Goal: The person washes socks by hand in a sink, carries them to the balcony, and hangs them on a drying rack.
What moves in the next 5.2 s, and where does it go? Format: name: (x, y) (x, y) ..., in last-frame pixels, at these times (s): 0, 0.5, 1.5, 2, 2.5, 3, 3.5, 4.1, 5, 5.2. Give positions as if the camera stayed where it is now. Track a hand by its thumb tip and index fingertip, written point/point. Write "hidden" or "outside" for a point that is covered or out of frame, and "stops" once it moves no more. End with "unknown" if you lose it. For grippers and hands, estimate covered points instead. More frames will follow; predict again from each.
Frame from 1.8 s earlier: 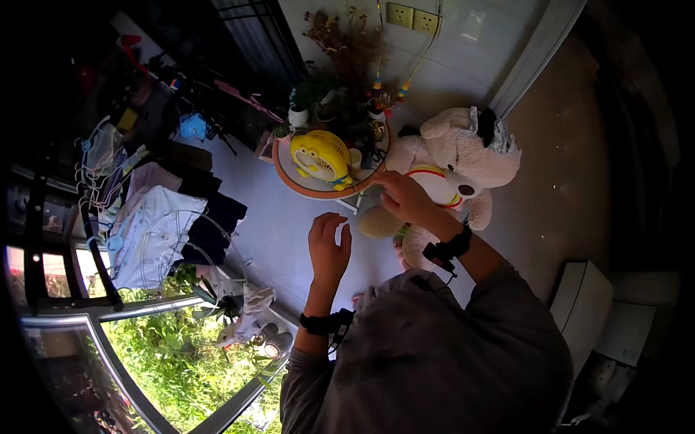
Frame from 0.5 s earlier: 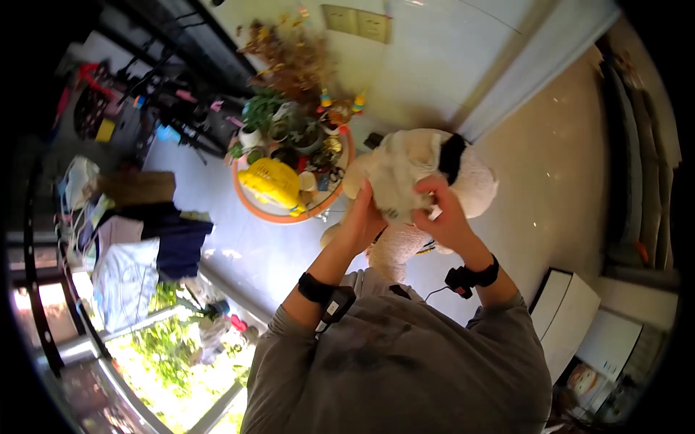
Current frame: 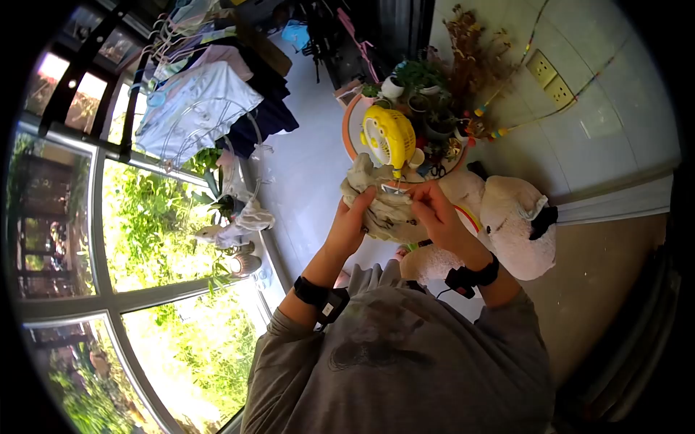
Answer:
bunch of white socks: (382, 204) (208, 265) (194, 259) (207, 241) (208, 223) (200, 221) (202, 200) (204, 198) (207, 202) (210, 202)
off-white sock: hidden hidden (231, 207) (238, 202) (208, 193) stops
white sock with black mark: hidden hidden hidden hidden hidden (243, 192) (237, 160) (233, 159) (272, 158) (230, 161)
left hand: (368, 188)/(374, 180) (242, 257)/(238, 237) (208, 252)/(207, 243) (223, 233)/(219, 217) (230, 219)/(230, 207) (222, 219)/(221, 203) (215, 184)/(216, 172) (213, 181)/(212, 181) (210, 190)/(224, 180) (214, 196)/(234, 184)
right hand: (414, 206)/(415, 201) (250, 255)/(246, 242) (254, 192)/(241, 184) (259, 195)/(245, 183) (237, 207)/(240, 200) (269, 162)/(268, 158) (253, 135)/(256, 130) (229, 137)/(236, 135) (280, 144)/(288, 137) (233, 187)/(240, 179)

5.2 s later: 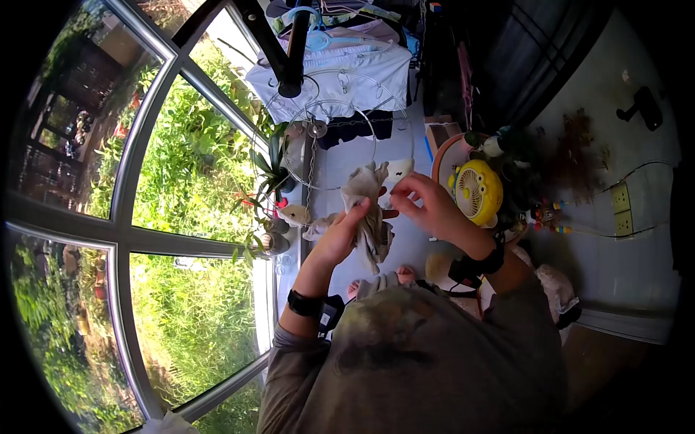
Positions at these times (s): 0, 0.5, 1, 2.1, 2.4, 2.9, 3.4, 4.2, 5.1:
bunch of white socks: (367, 208) (374, 212) (369, 208) (368, 221) (376, 230) (386, 242) (341, 256) (246, 183) (219, 179)
white sock: hidden (362, 196) (392, 180) (376, 118) (399, 164) (423, 177) (298, 180) stops
round wire clip hanger: (335, 132) (335, 132) (335, 132) (335, 132) (335, 132) (335, 132) (335, 132) (335, 132) (301, 161)
left hand: (362, 199)/(378, 192) (374, 208)/(380, 196) (363, 194)/(375, 182) (371, 198)/(365, 190) (381, 206)/(378, 196) (395, 223)/(398, 212) (343, 243)/(346, 224) (239, 170)/(232, 166) (197, 170)/(198, 170)
right hand: (393, 201)/(398, 195) (388, 190)/(382, 196) (420, 161)/(425, 156) (388, 105)/(383, 108) (412, 146)/(405, 148) (429, 153)/(440, 148) (353, 197)/(364, 191) (271, 197)/(266, 188) (284, 213)/(276, 196)

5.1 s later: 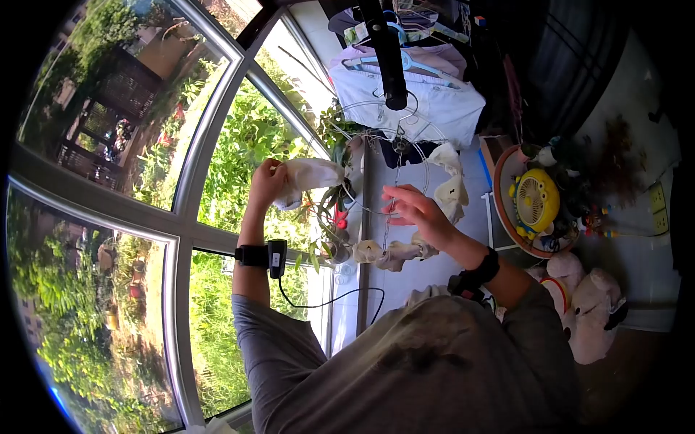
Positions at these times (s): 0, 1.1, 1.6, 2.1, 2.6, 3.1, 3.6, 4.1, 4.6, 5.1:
bunch of white socks: (306, 177) (343, 163) stops
small white sock: hidden hidden hidden (627, 308) (622, 300) (570, 239) (345, 218) (353, 235) (343, 184) (350, 181)
black sock: (617, 316) (617, 316) (617, 316) (617, 316) (625, 305) (575, 253) (440, 257) (395, 249) (424, 221) (431, 220)
round wire clip hanger: (399, 161) (408, 144) stops
left hand: (284, 165)/(282, 166) (342, 169)/(324, 151) (483, 224)/(484, 201) (591, 276)/(597, 265) (594, 283)/(598, 273) (566, 246)/(564, 235) (341, 226)/(353, 218) (341, 246)/(342, 242) (339, 182)/(334, 180) (346, 180)/(343, 167)
right hand: (399, 205)/(384, 190) (406, 211)/(400, 200) (494, 244)/(497, 223) (609, 312)/(610, 312) (618, 306)/(631, 304) (580, 267)/(585, 237) (461, 238)/(435, 230) (387, 228)/(378, 221) (418, 202)/(411, 196) (428, 203)/(422, 198)

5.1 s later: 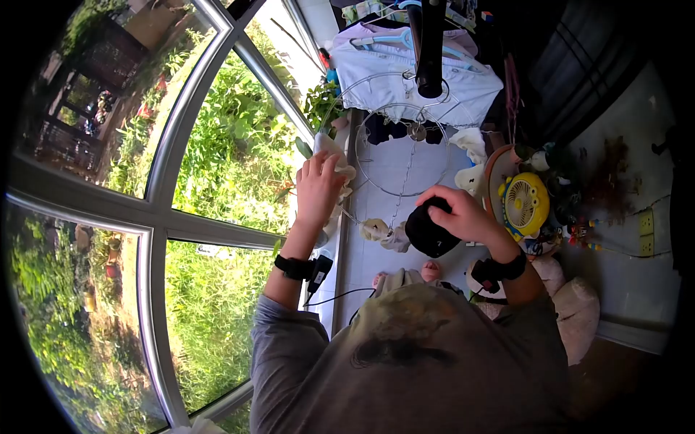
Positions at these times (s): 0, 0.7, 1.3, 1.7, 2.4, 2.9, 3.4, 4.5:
black sock: (430, 228) (401, 198) (412, 207) (421, 203) (424, 213) (403, 216) (394, 179) (399, 204)
black sock: hidden hidden hidden hidden (489, 192) (516, 174) (502, 98) (435, 137)
round wire clip hanger: (404, 141) (404, 141) (404, 141) (404, 141) (404, 141) (404, 141) (399, 146) (418, 174)
left hand: (338, 173)/(336, 159) (406, 211)/(394, 178) (386, 207)/(392, 186) (387, 200)/(390, 180) (414, 211)/(408, 194) (398, 213)/(407, 194) (405, 160)/(398, 137) (413, 187)/(414, 162)
right hand: (429, 210)/(423, 203) (417, 231)/(418, 193) (466, 195)/(460, 192) (467, 207)/(462, 186) (504, 177)/(496, 182) (515, 152)/(512, 140) (509, 73)/(509, 48) (427, 109)/(435, 99)

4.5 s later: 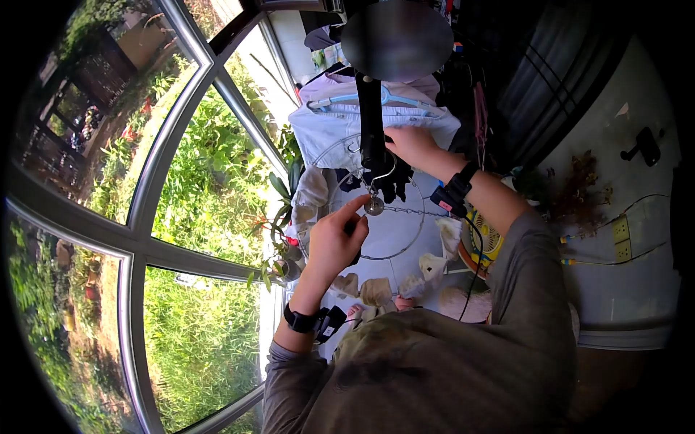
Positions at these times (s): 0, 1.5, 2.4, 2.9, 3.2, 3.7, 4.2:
black sock: (352, 239) (359, 238) (360, 239) (361, 238) (362, 239) (379, 248) (373, 246)
black sock: (391, 174) (424, 223) (426, 237) (409, 228) (421, 225) (409, 210) (409, 210)
round wire clip hanger: (375, 209) (376, 197) (376, 196) (374, 192) (373, 192) (369, 177) (369, 177)
left hand: (363, 223)/(364, 200) (371, 214)/(369, 188) (371, 212)/(369, 186) (372, 212)/(369, 186) (372, 212)/(366, 184) (383, 234)/(375, 212) (339, 244)/(336, 228)
right hand: (383, 147)/(391, 137) (432, 217)/(431, 206) (441, 232)/(443, 220) (421, 245)/(422, 225) (426, 242)/(426, 234) (389, 267)/(388, 231) (411, 249)/(403, 231)

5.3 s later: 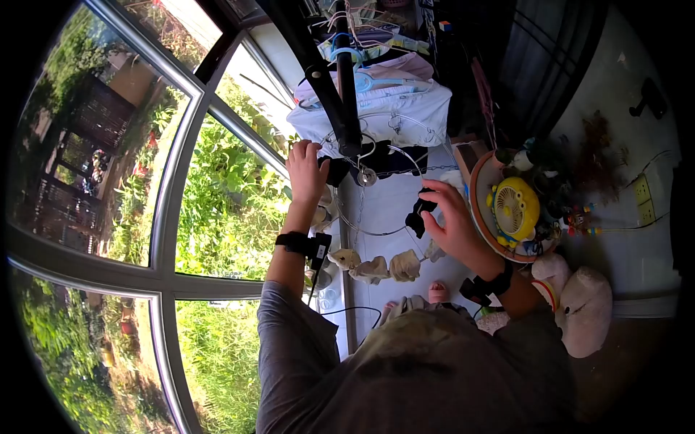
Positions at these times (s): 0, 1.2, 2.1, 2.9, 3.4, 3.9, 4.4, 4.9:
black sock: (335, 170) (345, 188) (352, 182) (352, 182) hidden hidden hidden hidden
left hand: (325, 160)/(317, 147) (342, 194)/(326, 176) (356, 273)/(350, 263) (526, 377)/(532, 372) (558, 430)/(565, 427) (583, 422)/(588, 420) unknown
right hand: (427, 215)/(425, 197) (473, 216)/(474, 209) (423, 272)/(426, 257) (536, 394)/(541, 392) outside outside unknown

